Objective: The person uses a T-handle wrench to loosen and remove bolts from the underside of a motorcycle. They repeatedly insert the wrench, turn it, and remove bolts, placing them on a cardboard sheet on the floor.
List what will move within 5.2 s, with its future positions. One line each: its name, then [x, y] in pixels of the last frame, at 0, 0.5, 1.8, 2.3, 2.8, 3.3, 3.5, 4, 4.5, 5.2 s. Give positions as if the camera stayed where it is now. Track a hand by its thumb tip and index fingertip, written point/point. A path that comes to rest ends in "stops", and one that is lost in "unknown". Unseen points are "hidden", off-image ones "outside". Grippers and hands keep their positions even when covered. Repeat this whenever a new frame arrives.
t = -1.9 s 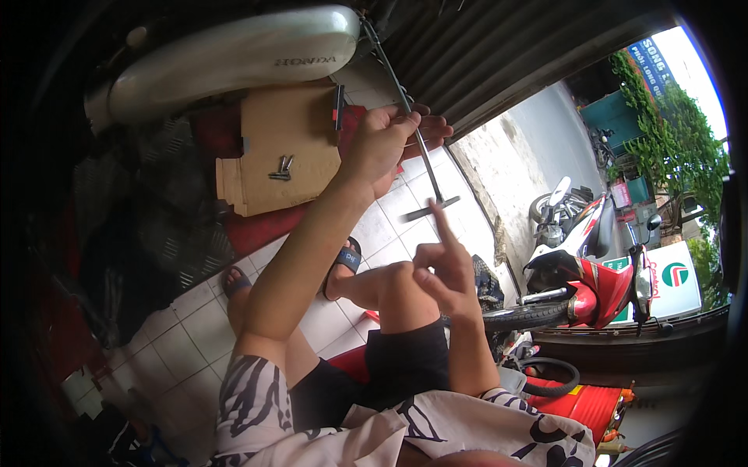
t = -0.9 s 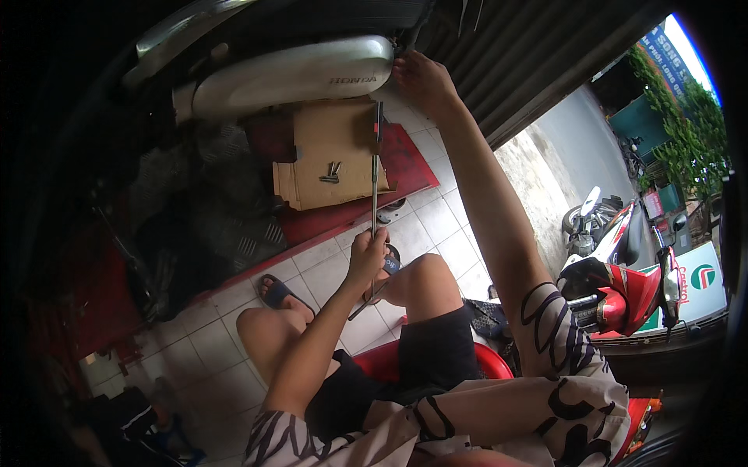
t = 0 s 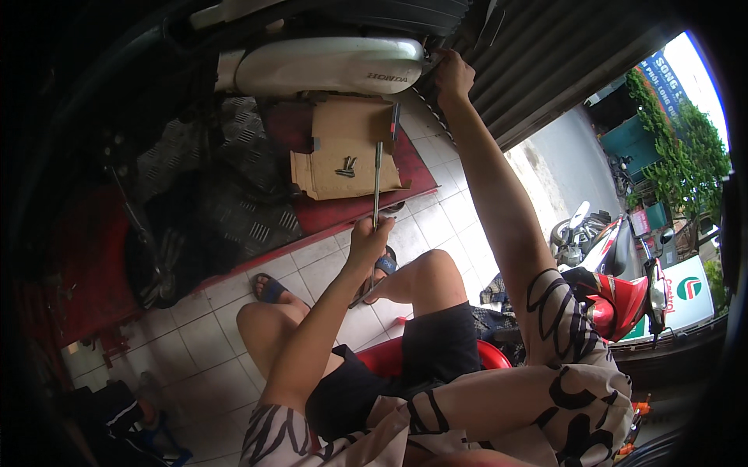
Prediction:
metal T-handle wrench: [376, 212] [375, 213] [375, 214] [369, 212] [366, 202] [414, 199] [434, 154] [423, 109] [405, 113] [407, 104]
small steel bolt: [430, 57] [429, 63] [426, 60] [420, 80] [343, 172] hidden hidden hidden hidden hidden
left hand: [392, 217]/[388, 225] [391, 218]/[388, 223] [394, 220]/[386, 225] [392, 215]/[384, 226] [362, 200]/[376, 211] [415, 208]/[434, 213] [426, 200]/[444, 177] [445, 212]/[433, 141] [446, 197]/[432, 142] [419, 179]/[425, 194]
right hand: [448, 50]/[434, 51] [444, 57]/[431, 60] [429, 50]/[430, 58] [430, 84]/[429, 88] [390, 197]/[385, 197] [433, 260]/[426, 266] [459, 218]/[445, 229] [459, 143]/[444, 155] [455, 129]/[426, 158] [429, 165]/[450, 169]

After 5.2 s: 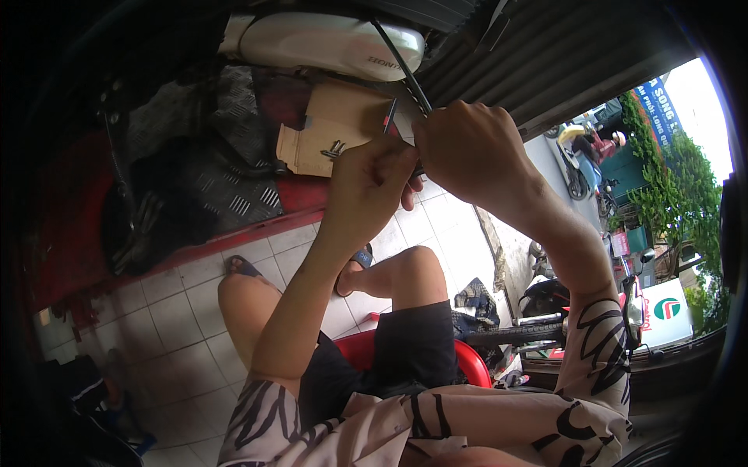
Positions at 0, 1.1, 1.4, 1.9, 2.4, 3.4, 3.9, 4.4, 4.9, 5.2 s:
metal T-handle wrench: [411, 82] [415, 95] [397, 99] [413, 95] [413, 96] [409, 95] [414, 94] [419, 98] [396, 92] [410, 97]
left hand: [416, 152]/[420, 171] [435, 206]/[437, 186] [408, 223]/[416, 205] [388, 223]/[383, 161] [417, 198]/[412, 136] [412, 218]/[413, 175] [422, 222]/[415, 164] [434, 210]/[408, 145] [447, 225]/[423, 161] [433, 226]/[412, 165]
right hand: [426, 144]/[447, 151] [466, 144]/[446, 150] [445, 131]/[425, 137] [426, 100]/[413, 113] [411, 106]/[393, 96] [417, 102]/[396, 104] [413, 99]/[397, 100] [414, 91]/[396, 93] [404, 91]/[382, 94] [409, 89]/[391, 92]

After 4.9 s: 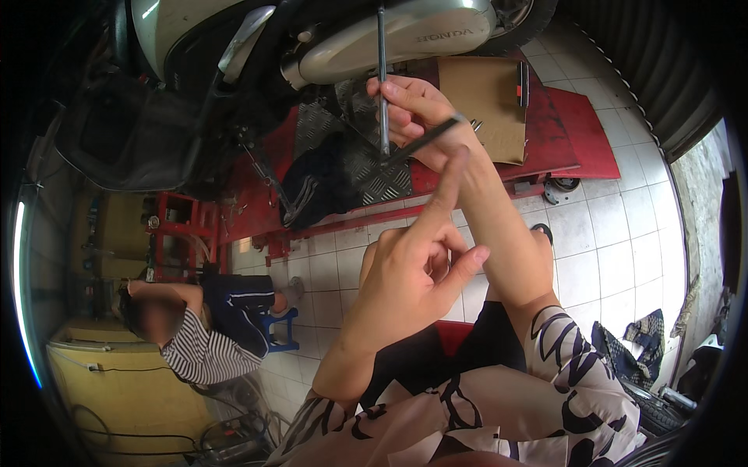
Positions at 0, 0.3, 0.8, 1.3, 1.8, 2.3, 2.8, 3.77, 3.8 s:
metal T-handle wrench: [383, 86] [383, 90] [393, 84] [393, 86] [384, 92] [395, 92] [388, 89] [490, 81] [496, 78]
left hand: [460, 234]/[417, 156] [450, 231]/[419, 159] [440, 215]/[376, 153] [466, 250]/[434, 168] [433, 220]/[365, 156] [442, 220]/[394, 168] [465, 236]/[425, 167] [402, 144]/[416, 142] [392, 114]/[401, 111]
right hand: [388, 82]/[370, 95] [392, 78]/[374, 90] [399, 70]/[381, 81] [398, 71]/[382, 83] [387, 79]/[372, 91] [396, 70]/[382, 84] [392, 72]/[377, 84] [487, 69]/[492, 91] [498, 73]/[503, 95]

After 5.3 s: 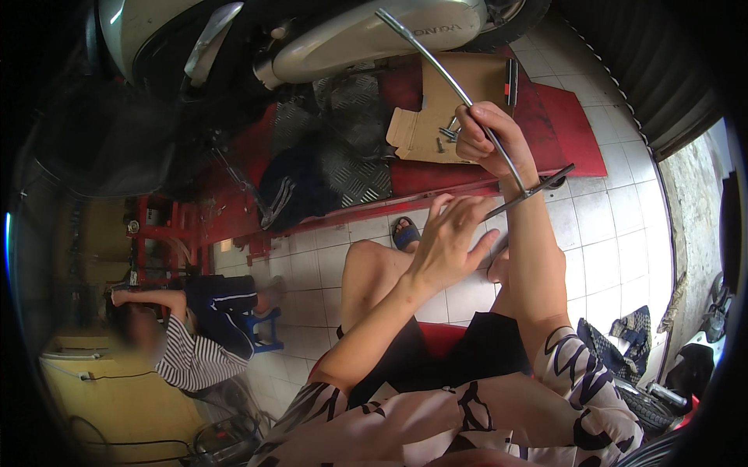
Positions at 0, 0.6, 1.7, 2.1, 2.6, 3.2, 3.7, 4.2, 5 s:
metal T-handle wrench: [465, 99] [318, 115] [267, 113] [286, 108] [280, 117] [277, 123] [280, 117] [285, 120] [294, 116]
left hand: [491, 227]/[487, 195] [352, 200]/[354, 186] [259, 208]/[262, 191] [275, 179]/[274, 165] [263, 186]/[293, 160] [290, 193]/[225, 176] [262, 187]/[321, 195] [272, 221]/[244, 197] [313, 242]/[283, 195]
right hand: [475, 105]/[483, 137] [326, 135]/[303, 146] [349, 120]/[320, 128] [349, 121]/[324, 139] [323, 151]/[286, 146] [351, 161]/[317, 185] [327, 149]/[303, 161] [285, 139]/[276, 151] [316, 96]/[292, 114]

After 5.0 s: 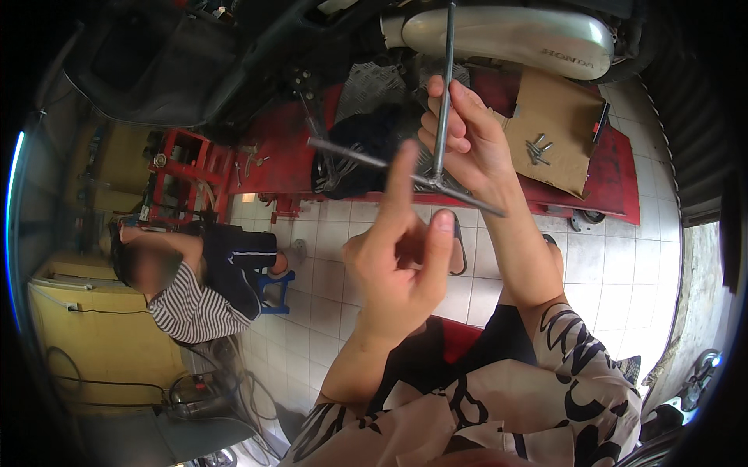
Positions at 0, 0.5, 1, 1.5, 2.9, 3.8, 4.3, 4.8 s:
metal T-handle wrench: [446, 93] [455, 89] [490, 92] [488, 93] [473, 104] [498, 108] [496, 114] [531, 178]
left hand: [439, 213]/[418, 161] [478, 255]/[430, 176] [439, 216]/[433, 193] [428, 217]/[399, 181] [505, 284]/[491, 213] [508, 299]/[482, 219] [496, 368]/[524, 321] outside
right hand: [459, 83]/[435, 91] [470, 73]/[437, 76] [504, 65]/[477, 72] [496, 69]/[470, 76] [484, 93]/[461, 109] [501, 82]/[480, 98] [504, 83]/[493, 109] [535, 192]/[540, 213]

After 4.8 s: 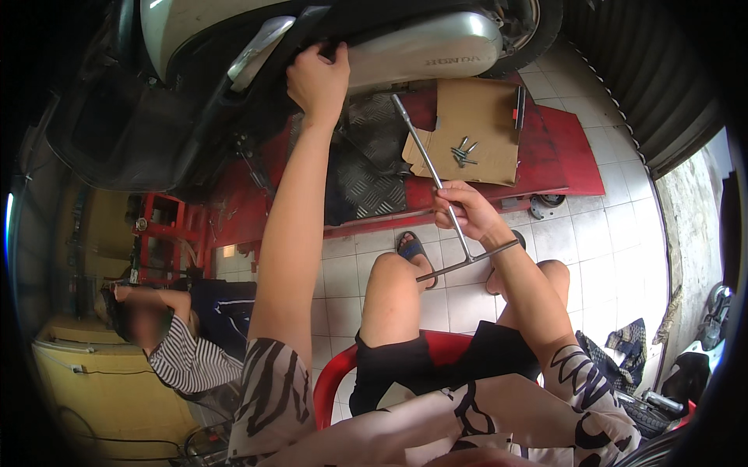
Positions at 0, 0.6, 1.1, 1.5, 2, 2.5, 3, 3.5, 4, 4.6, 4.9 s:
metal T-handle wrench: [435, 177] [440, 176] [421, 159] [367, 143] [338, 143] [306, 150] [301, 153] [306, 146] [280, 153] [271, 159] [276, 164]
small steel bolt: hidden [447, 136] [434, 146] hidden hidden hidden hidden hidden hidden hidden hidden
left hand: [341, 47]/[329, 49] [444, 139]/[439, 139] [421, 182]/[442, 202] [374, 207]/[411, 236] [319, 237]/[364, 230] [299, 226]/[340, 219] [318, 207]/[307, 201] [325, 194]/[329, 204] [283, 201]/[315, 198] [272, 209]/[281, 226] [272, 213]/[278, 227]
right hand: [441, 189]/[452, 206] [472, 215]/[483, 227] [436, 184]/[446, 204] [373, 153]/[384, 177] [333, 126]/[344, 146] [311, 114]/[320, 131] [305, 117]/[307, 136] [304, 112]/[309, 131] [297, 156]/[290, 149] [295, 164]/[304, 158] [311, 180]/[320, 181]

